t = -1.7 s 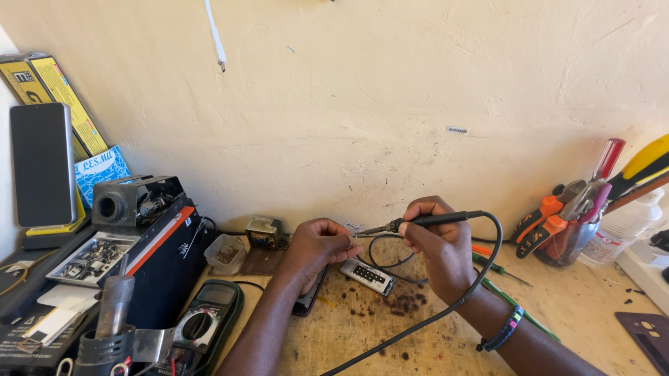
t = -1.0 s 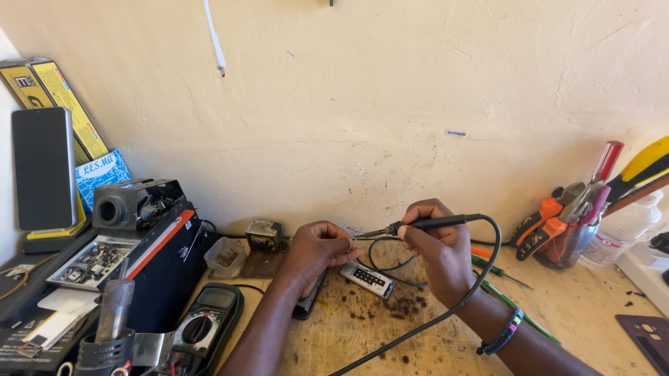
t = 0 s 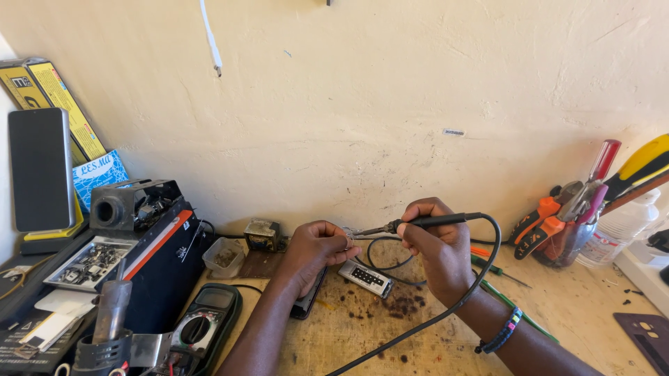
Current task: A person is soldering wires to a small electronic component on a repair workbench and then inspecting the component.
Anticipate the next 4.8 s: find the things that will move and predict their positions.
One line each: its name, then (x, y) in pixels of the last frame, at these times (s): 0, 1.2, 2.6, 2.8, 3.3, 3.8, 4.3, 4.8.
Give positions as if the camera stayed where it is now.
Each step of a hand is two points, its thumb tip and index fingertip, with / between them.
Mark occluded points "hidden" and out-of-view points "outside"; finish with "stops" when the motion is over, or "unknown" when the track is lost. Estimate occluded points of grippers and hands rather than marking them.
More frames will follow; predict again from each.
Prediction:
black soldering iron: (417, 222) (416, 223) (415, 224) (414, 223) (415, 224) (414, 217) (395, 217) (387, 214)
black USB cable with stripped wires: (390, 255) (390, 255) (390, 255) (389, 254) (389, 255) (389, 254) (386, 270) (378, 259)
right hand: (401, 228)/(404, 220) (399, 228)/(403, 222) (399, 228)/(401, 224) (398, 228)/(401, 223) (397, 228)/(401, 224) (395, 222)/(404, 212) (394, 236)/(373, 227) (381, 245)/(366, 215)

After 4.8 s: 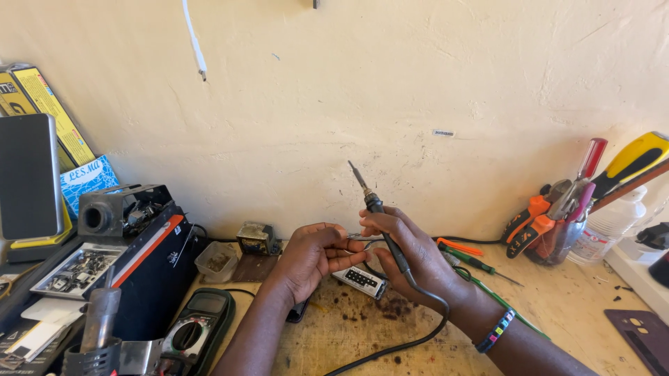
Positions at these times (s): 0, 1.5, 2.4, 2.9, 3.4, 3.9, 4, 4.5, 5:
black soldering iron: (379, 216) (362, 226) (414, 210) (427, 213) (422, 209) (418, 214) stops
black USB cable with stripped wires: (372, 261) hidden (397, 260) (394, 257) stops
coiled piece of solder wire: (354, 236) hidden (356, 233) (352, 226) stops
left hand: (343, 232)/(349, 233) (347, 237)/(360, 242) (354, 239)/(354, 242) (359, 242)/(354, 236) (354, 240)/(350, 235) stops
right hand: (375, 247)/(359, 217) (359, 258)/(348, 232) (399, 215)/(394, 201) (419, 216)/(409, 202) (414, 205)/(407, 201) (414, 209)/(402, 206) stops

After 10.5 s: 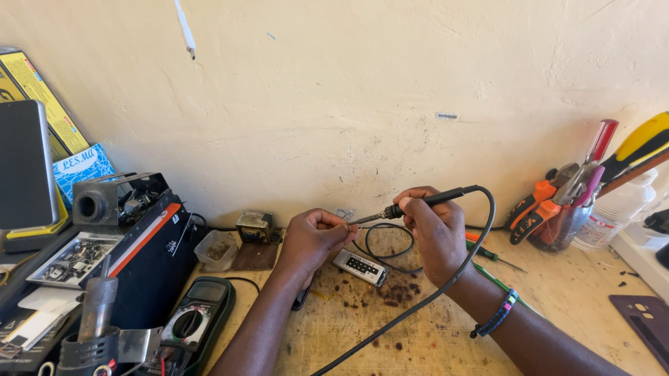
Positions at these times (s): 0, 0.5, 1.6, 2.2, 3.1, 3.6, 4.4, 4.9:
black soldering iron: (412, 207) (412, 206) (412, 206) (411, 206) (414, 202) (412, 201) (292, 219) (298, 225)
coiled piece of solder wire: (345, 214) (345, 214) (344, 214) (343, 215) (348, 223) (303, 211) hidden hidden
left hand: (350, 227)/(347, 222) (349, 227)/(345, 223) (347, 226)/(344, 222) (346, 226)/(343, 221) (340, 222)/(339, 221) (287, 201)/(291, 201) (239, 226)/(244, 240) (235, 229)/(245, 242)
right hand: (405, 201)/(394, 201) (405, 200)/(395, 200) (405, 202)/(394, 202) (403, 202)/(394, 202) (408, 197)/(398, 196) (403, 198)/(397, 194) (272, 230)/(273, 236) (284, 232)/(277, 232)

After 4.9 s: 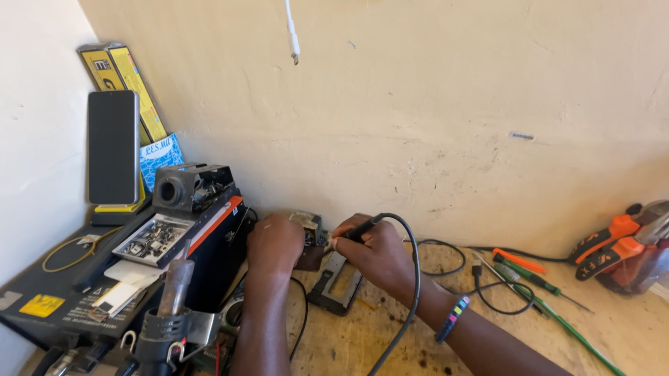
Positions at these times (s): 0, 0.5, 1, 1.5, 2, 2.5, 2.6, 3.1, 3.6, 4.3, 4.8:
black soldering iron: (353, 233) (491, 215) (486, 238) (494, 234) (494, 236) (480, 251) (479, 251) (470, 261) stops
black USB cable with stripped wires: (441, 264) (441, 264) (441, 264) (445, 265) (438, 270) (429, 268) stops
left hand: (288, 228)/(294, 242) (292, 232)/(298, 253) (374, 255)/(374, 245) (422, 246)/(419, 247) (413, 245)/(414, 246) (405, 245)/(410, 257) (404, 247)/(410, 255) stops
right hand: (339, 238)/(332, 237) (478, 213)/(468, 208) (468, 233)/(458, 228) (476, 228)/(467, 221) (473, 230)/(466, 223) (455, 246)/(449, 240) (454, 247)/(449, 242) (448, 257)/(441, 247) stops

